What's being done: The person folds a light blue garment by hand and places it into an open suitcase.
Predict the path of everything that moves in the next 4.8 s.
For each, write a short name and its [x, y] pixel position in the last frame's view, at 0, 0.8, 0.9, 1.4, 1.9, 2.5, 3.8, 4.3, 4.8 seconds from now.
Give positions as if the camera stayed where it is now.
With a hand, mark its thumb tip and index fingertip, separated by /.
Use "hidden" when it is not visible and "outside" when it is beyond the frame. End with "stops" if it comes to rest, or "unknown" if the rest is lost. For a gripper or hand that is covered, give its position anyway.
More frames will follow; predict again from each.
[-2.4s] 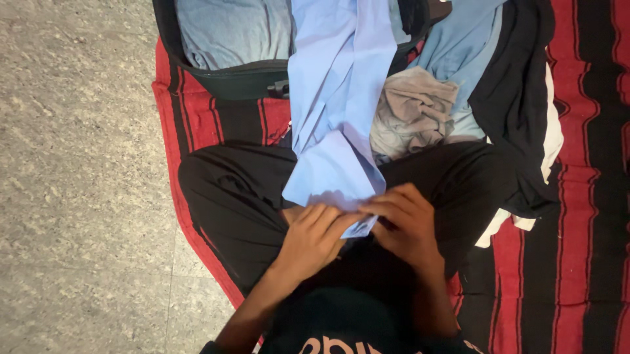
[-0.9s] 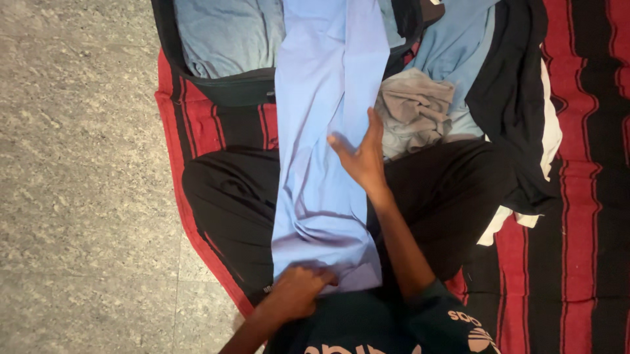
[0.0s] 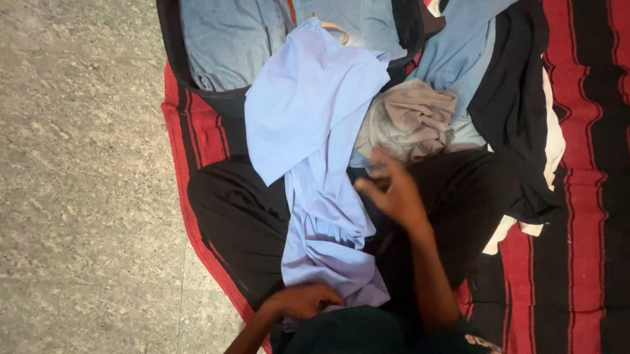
light blue trousers: [317, 157] [316, 157] [315, 158] [316, 161] [316, 161] [318, 158] [323, 140] [345, 126] [314, 123]
left hand: [329, 325]/[343, 313] [327, 321]/[343, 311] [326, 319]/[343, 311] [323, 313]/[343, 306] [326, 319]/[343, 308] [323, 315]/[346, 305] [324, 322]/[349, 310] [348, 339]/[353, 337] [337, 304]/[348, 295]
right hand: [360, 186]/[372, 158] [324, 114]/[315, 102] [321, 119]/[312, 111] [343, 76]/[347, 70] [341, 109]/[347, 82] [355, 53]/[357, 56] [378, 12]/[377, 16] unknown

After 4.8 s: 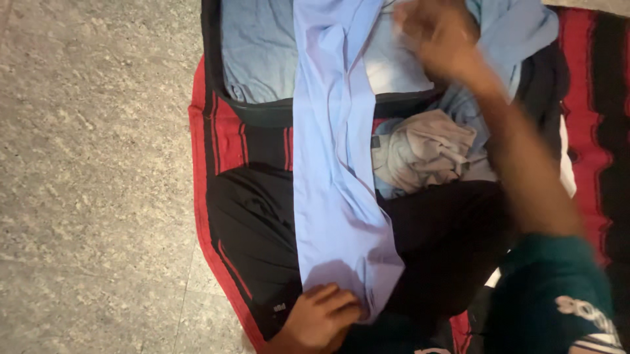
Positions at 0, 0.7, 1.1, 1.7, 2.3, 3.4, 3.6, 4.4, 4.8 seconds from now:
light blue trousers: [337, 143] [335, 150] [332, 153] [333, 153] [353, 150] [359, 152] [358, 155] [346, 155] [345, 146]
left hand: [348, 323]/[359, 315] [342, 335]/[353, 332] [341, 332]/[352, 328] [343, 332]/[353, 325] [345, 331]/[355, 326] [344, 343]/[357, 327] [354, 351]/[364, 335] [346, 350]/[366, 344] [334, 267]/[353, 249]

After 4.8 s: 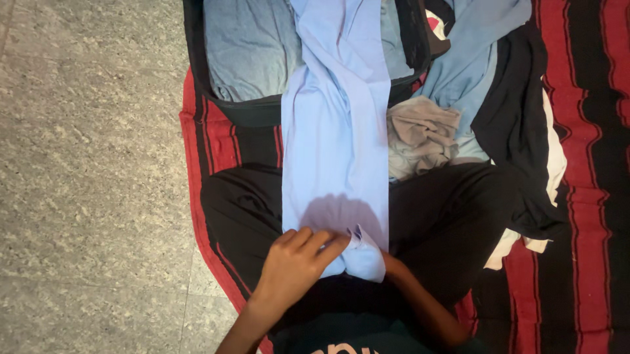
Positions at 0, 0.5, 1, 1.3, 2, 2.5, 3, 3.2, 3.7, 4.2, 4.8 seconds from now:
left hand: [326, 257]/[344, 239] [329, 213]/[333, 188] [312, 193]/[304, 176] [300, 189]/[290, 178] [303, 195]/[291, 191] [295, 193]/[301, 176] [293, 186]/[284, 184] [295, 188]/[284, 185] [292, 189]/[276, 166] [310, 184]/[282, 157] [306, 194]/[277, 170]
right hand: [337, 265]/[327, 251] [372, 213]/[363, 202] [382, 179]/[373, 176] [390, 176]/[384, 191] [393, 175]/[385, 191] [389, 177]/[381, 190] [389, 179]/[382, 178] [394, 179]/[386, 177] [392, 184]/[382, 181] [380, 165]/[375, 156] [374, 190]/[395, 164]

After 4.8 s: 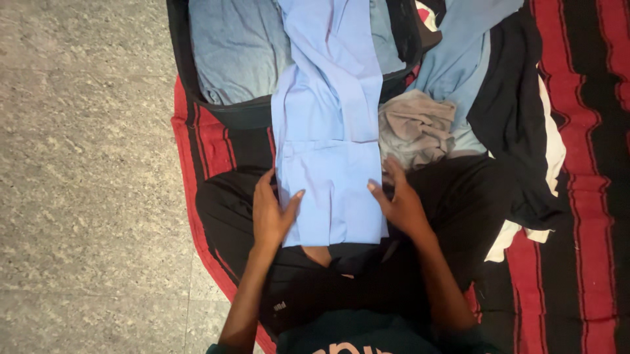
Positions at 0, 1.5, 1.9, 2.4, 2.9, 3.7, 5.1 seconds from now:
light blue trousers: [328, 123] [340, 177] [335, 173] [347, 155] [348, 157] [352, 151] [357, 138]
left hand: [300, 191]/[270, 168] [311, 257]/[294, 241] [270, 143]/[273, 144] [282, 148]/[284, 148] [294, 152]/[292, 149] [298, 155]/[295, 150] [330, 21]/[304, 25]
right hand: [369, 184]/[390, 156] [391, 218]/[402, 195] [371, 56]/[386, 56] outside [371, 34]/[387, 33] [402, 10]/outside [355, 208]/[363, 186]

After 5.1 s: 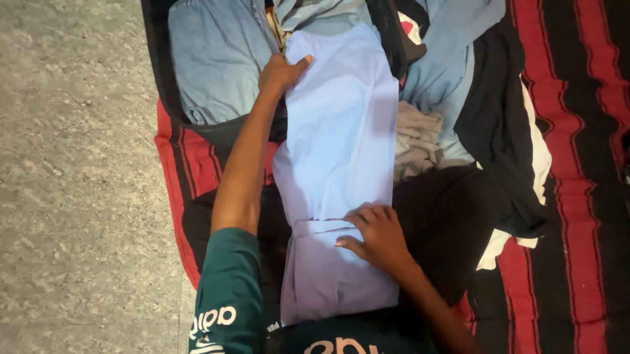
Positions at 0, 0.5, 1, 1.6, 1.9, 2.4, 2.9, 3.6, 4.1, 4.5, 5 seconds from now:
light blue trousers: [340, 172] [327, 151] [303, 134] [296, 148] [290, 154] [287, 158] [286, 153] [288, 124] [288, 131] [288, 136] [285, 147]
left hand: [308, 60]/[283, 63] outside [245, 7]/outside [333, 311]/[327, 253] [319, 291]/[308, 260] [282, 274]/[280, 260] [254, 243]/[253, 234] [241, 166]/[214, 160] [294, 207]/[250, 189] [277, 221]/[250, 202] [271, 243]/[250, 237]
right hand: [341, 245]/[348, 222] [344, 241]/[346, 230] [350, 289]/[343, 272] [342, 276]/[338, 264] [331, 268]/[333, 260] [342, 254]/[345, 248] [387, 210]/[393, 202] [357, 129]/[362, 128] [337, 188]/[364, 169] [351, 196]/[356, 194] [358, 223]/[369, 209]

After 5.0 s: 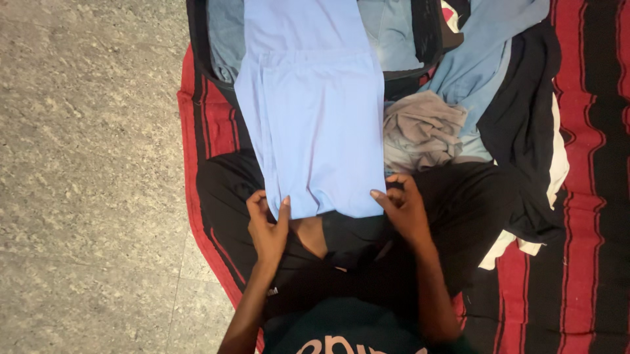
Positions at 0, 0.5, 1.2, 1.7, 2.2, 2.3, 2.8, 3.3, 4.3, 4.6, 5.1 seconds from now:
light blue trousers: [313, 106] [313, 108] [312, 108] [312, 110] [311, 113] [311, 114] [311, 117] [311, 119] [317, 131] [319, 136] [322, 133]
left hand: [287, 200]/[266, 191] [298, 206]/[277, 195] [298, 205]/[285, 211] [285, 204]/[275, 196] [293, 209]/[262, 191] [285, 207]/[257, 192] [270, 217]/[257, 203] [283, 225]/[257, 209] [286, 252]/[269, 235] [293, 261]/[281, 247] [291, 145]/[279, 133]
right hand: [374, 194]/[387, 183] [364, 202]/[379, 185] [359, 210]/[364, 207] [378, 199]/[381, 198] [371, 204]/[389, 182] [376, 204]/[396, 181] [377, 210]/[395, 187] [372, 216]/[397, 186] [384, 233]/[391, 233] [386, 247]/[393, 242] [365, 139]/[381, 121]

